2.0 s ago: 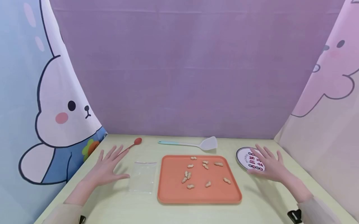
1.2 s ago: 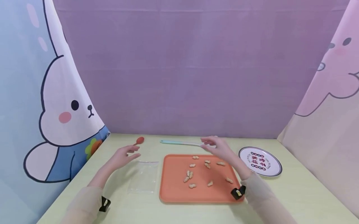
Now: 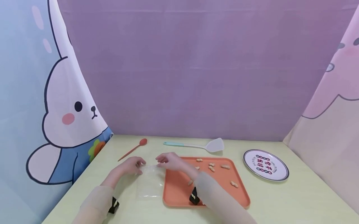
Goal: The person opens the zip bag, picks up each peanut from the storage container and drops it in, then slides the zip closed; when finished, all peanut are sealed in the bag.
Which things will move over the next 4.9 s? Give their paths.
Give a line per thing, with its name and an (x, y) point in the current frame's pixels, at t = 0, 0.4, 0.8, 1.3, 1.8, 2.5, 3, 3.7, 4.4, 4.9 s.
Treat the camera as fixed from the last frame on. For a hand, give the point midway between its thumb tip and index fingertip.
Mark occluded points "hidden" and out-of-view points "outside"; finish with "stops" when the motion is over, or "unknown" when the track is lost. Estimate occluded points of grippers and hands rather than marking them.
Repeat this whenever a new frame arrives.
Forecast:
clear plastic zip bag: (150, 181) (144, 182) (149, 176) (153, 169) (153, 169) (155, 166) (155, 159) (157, 162) stops
left hand: (142, 169) (145, 165) (148, 157) (154, 154) (157, 159) (155, 160) (149, 158) (159, 156) stops
right hand: (155, 162) (154, 164) (156, 162) (159, 158) (161, 158) (167, 154) (165, 154) (162, 158) (163, 160) (186, 156)

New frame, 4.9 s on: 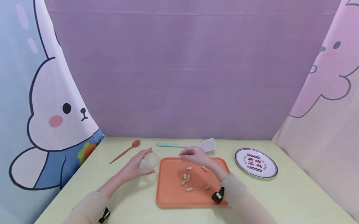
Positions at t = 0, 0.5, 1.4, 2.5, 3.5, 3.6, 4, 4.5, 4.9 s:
peanut in shell: (218, 166) (218, 166) (217, 167) (216, 169) (173, 154) (169, 155) (159, 161) hidden hidden
right hand: (179, 157) (210, 158) (214, 168) (216, 170) (174, 155) (170, 156) (160, 161) stops

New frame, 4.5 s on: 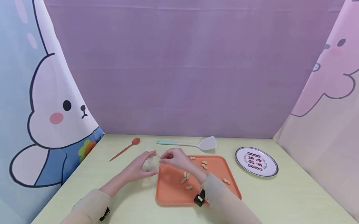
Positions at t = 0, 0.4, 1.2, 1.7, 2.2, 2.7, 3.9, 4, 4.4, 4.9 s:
peanut in shell: (227, 181) (227, 181) (227, 181) (227, 181) (227, 181) (221, 179) (221, 176) (221, 174) (213, 168) (194, 157)
right hand: (159, 161) (161, 159) (195, 159) (214, 167) (223, 178) (219, 178) (222, 177) (222, 175) (213, 169) (194, 159)

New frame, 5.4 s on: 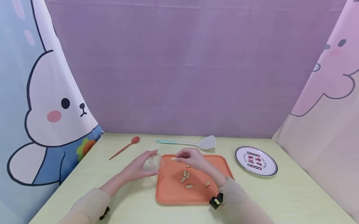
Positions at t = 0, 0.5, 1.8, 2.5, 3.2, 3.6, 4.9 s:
peanut in shell: (174, 159) (161, 161) hidden hidden hidden hidden hidden
right hand: (174, 160) (161, 161) (189, 154) (203, 157) (203, 162) (203, 162) (205, 160)

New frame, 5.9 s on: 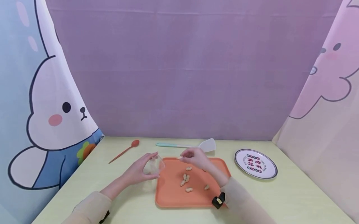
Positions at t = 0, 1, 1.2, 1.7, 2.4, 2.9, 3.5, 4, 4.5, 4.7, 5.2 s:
peanut in shell: (181, 159) (161, 166) hidden hidden hidden hidden hidden hidden hidden hidden hidden
right hand: (179, 158) (159, 164) (160, 164) (172, 161) (200, 168) (205, 180) (207, 187) (209, 185) stops

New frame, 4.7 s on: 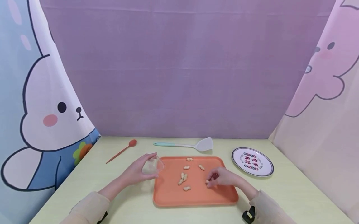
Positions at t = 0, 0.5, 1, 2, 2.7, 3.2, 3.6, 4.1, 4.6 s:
peanut in shell: (208, 182) (208, 183) (207, 178) (175, 161) (159, 164) hidden hidden hidden hidden
right hand: (207, 184) (208, 184) (207, 180) (173, 161) (158, 164) (165, 161) (181, 157) (196, 159) (200, 162)

